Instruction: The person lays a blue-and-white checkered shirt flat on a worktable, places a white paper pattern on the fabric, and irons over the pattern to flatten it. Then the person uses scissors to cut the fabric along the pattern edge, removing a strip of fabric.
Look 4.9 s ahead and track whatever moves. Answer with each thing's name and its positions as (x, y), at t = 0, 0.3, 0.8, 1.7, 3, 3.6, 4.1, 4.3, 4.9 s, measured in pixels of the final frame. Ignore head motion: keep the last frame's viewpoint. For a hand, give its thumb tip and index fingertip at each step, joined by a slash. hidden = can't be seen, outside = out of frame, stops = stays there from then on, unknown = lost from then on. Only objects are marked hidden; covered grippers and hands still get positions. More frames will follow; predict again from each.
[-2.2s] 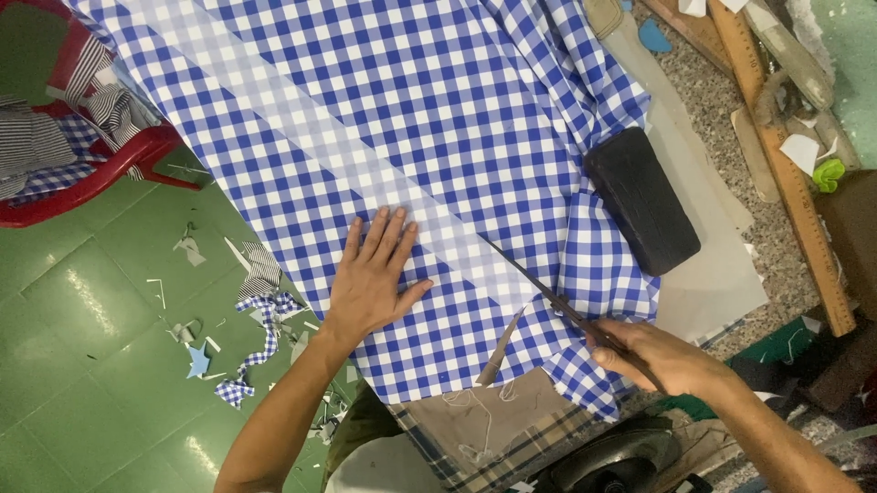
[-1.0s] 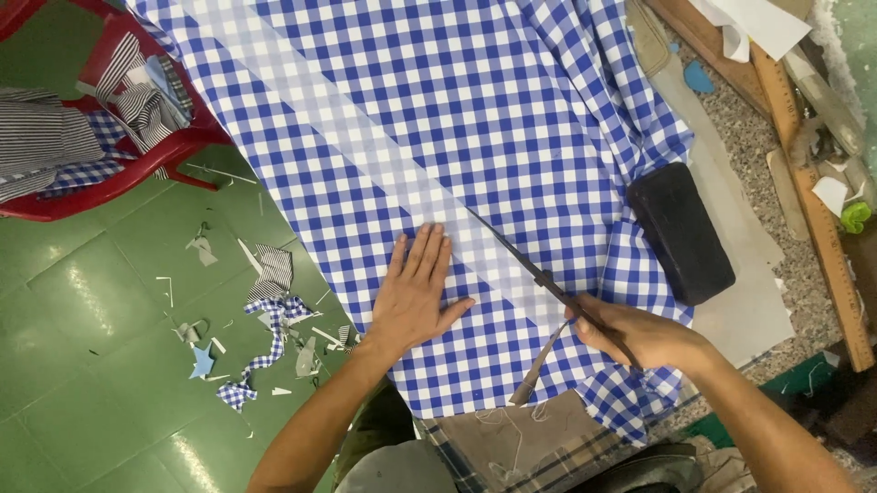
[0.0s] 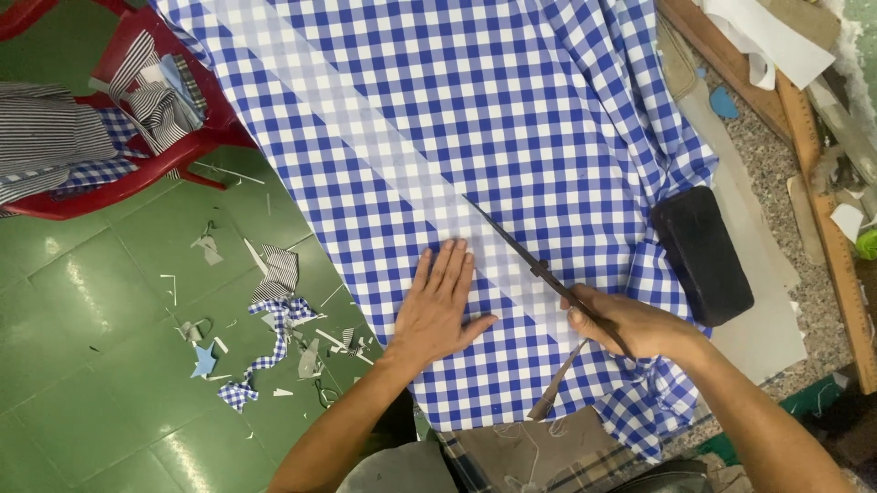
large dark tailor's scissors: (545, 274) (527, 256) (528, 255) (493, 231) (474, 207) (460, 199) (420, 154) (424, 157) (386, 117)
left hand: (498, 318)/(474, 254) (498, 318)/(473, 253) (497, 317)/(473, 252) (494, 320)/(470, 253) (367, 166)/(325, 110) (369, 165)/(325, 109) (366, 162)/(324, 108) (365, 161)/(324, 108) (308, 86)/(259, 34)
right hand: (561, 305)/(563, 318) (539, 288)/(547, 301) (539, 284)/(550, 301) (499, 254)/(512, 276) (493, 239)/(488, 251) (470, 227)/(480, 246) (425, 179)/(437, 205) (428, 185)/(444, 206) (389, 140)/(406, 170)

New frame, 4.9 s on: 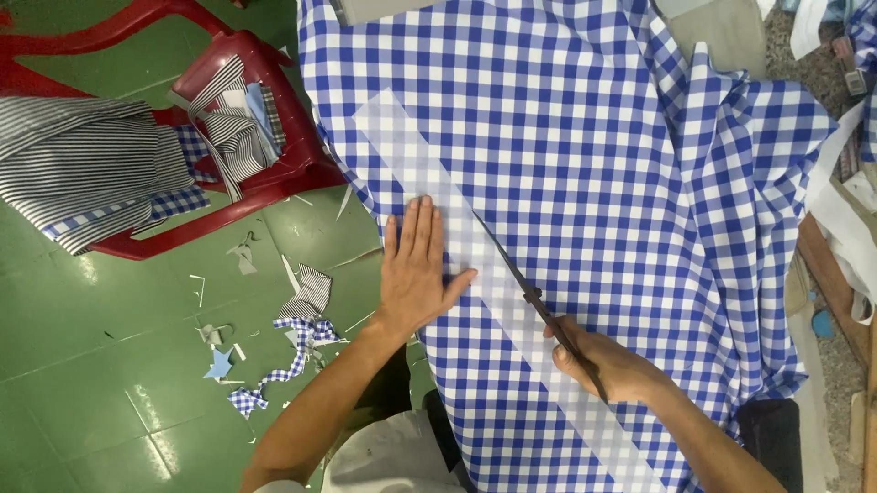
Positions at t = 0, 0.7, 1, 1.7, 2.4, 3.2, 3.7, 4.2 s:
large dark tailor's scissors: (536, 301) (522, 277) (500, 253) (481, 225) (473, 211) stops
left hand: (477, 270)/(437, 209) (455, 235)/(413, 172) (449, 222)/(407, 159) (430, 181)/(384, 118) (429, 178)/(386, 118) stops
right hand: (553, 349)/(540, 345) (536, 324)/(527, 321) (510, 298)/(505, 299) (487, 261)/(490, 266) (475, 252)/(486, 253) stops

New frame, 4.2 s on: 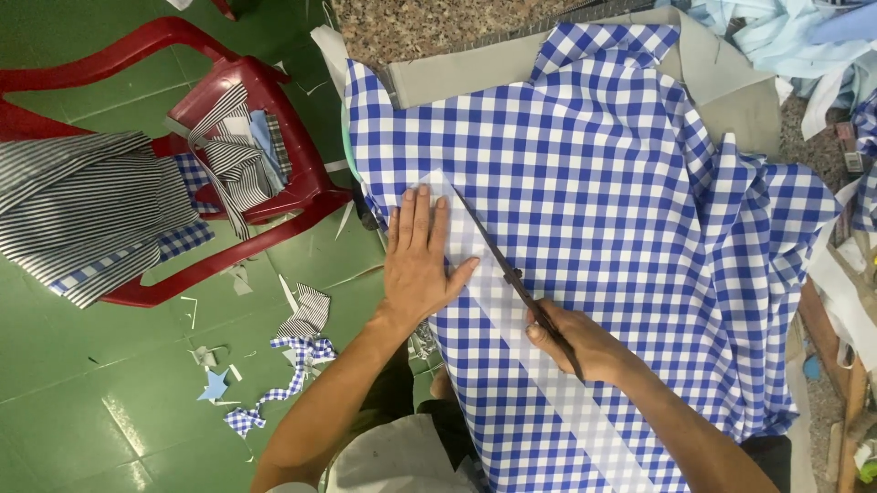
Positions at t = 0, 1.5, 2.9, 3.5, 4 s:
large dark tailor's scissors: (515, 281) (505, 252) (464, 258) (498, 264) (773, 457)
left hand: (480, 260)/(444, 201) (457, 254)/(435, 200) (433, 193)/(406, 133) (430, 197)/(408, 130) (598, 336)/(618, 284)
right hand: (525, 326)/(527, 327) (518, 298)/(507, 300) (464, 303)/(455, 323) (465, 299)/(470, 299) (720, 473)/outside

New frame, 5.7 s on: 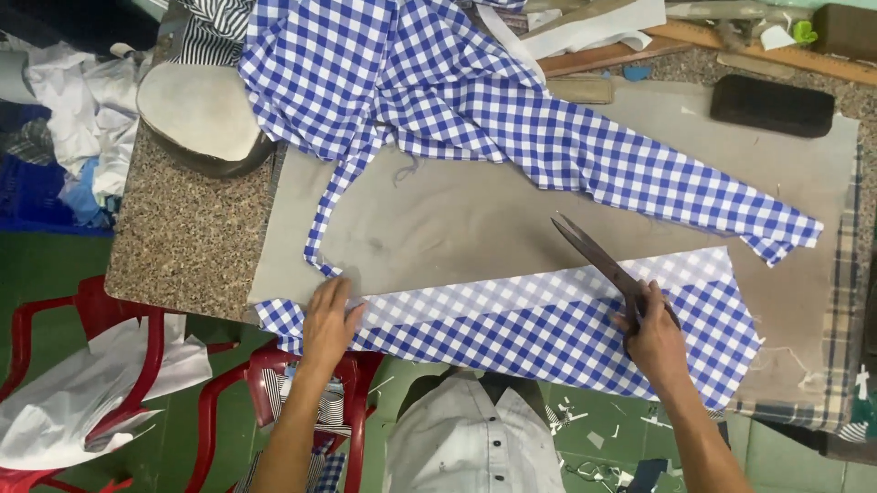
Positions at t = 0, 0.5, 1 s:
large dark tailor's scissors: (621, 278) (625, 278) (608, 264)
white pattern strip on checkered fabric: (528, 290) (517, 291) (472, 227)
left hand: (365, 306)/(350, 282) (341, 300)/(333, 301) (287, 177)/(284, 163)
right hand: (610, 318)/(651, 283) (607, 313)/(649, 286) (596, 305)/(638, 273)

